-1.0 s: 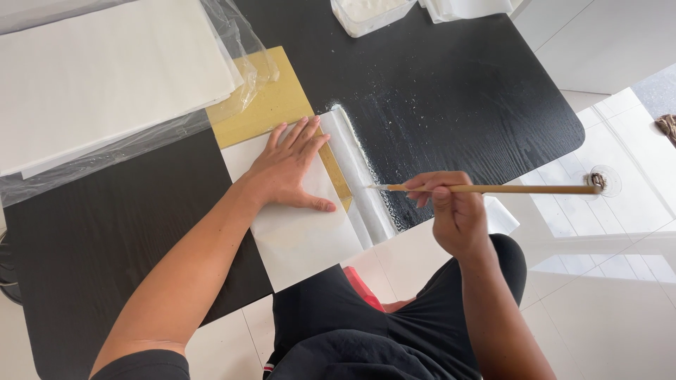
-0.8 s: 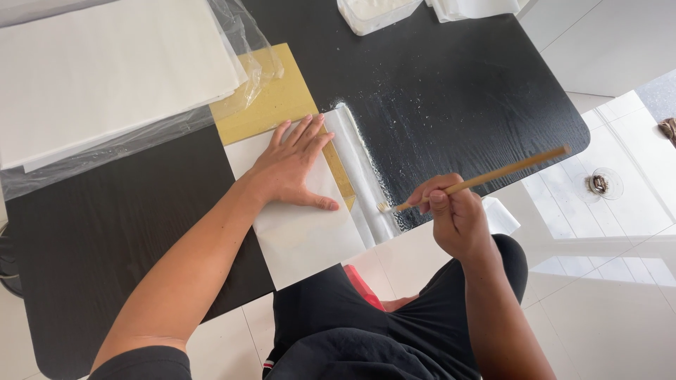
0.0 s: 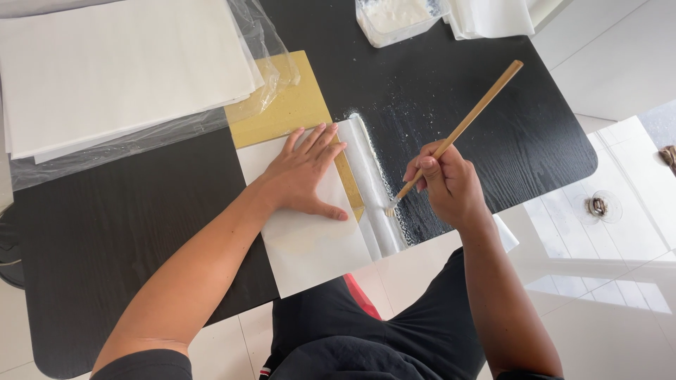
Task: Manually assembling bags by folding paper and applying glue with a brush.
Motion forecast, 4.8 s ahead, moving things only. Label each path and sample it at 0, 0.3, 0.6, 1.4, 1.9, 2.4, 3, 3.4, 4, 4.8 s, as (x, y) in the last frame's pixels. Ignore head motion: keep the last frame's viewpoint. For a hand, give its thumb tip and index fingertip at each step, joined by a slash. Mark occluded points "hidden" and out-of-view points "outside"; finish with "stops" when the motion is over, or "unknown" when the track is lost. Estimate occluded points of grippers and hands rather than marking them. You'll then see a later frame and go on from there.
long wooden-handled glue brush: (453, 136) (440, 113) (424, 87) (442, 140) (459, 164) (519, 178) (481, 194) (490, 199) (517, 194) (512, 153)
right hand: (427, 154)/(417, 163) (409, 131)/(404, 139) (393, 103)/(388, 110) (409, 138)/(399, 144) (428, 179)/(416, 189) (466, 190)/(444, 196) (457, 211)/(441, 227) (452, 198)/(434, 202) (471, 194)/(448, 198) (464, 160)/(441, 167)

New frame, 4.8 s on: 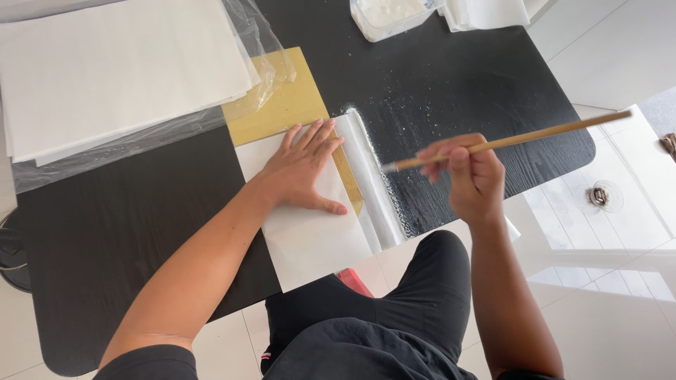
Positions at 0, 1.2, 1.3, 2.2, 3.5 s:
long wooden-handled glue brush: (507, 141) (460, 154) (455, 160) (406, 66) (465, 147)
right hand: (460, 149)/(437, 158) (433, 175)/(424, 184) (434, 179)/(422, 191) (388, 81)/(380, 99) (436, 160)/(420, 174)

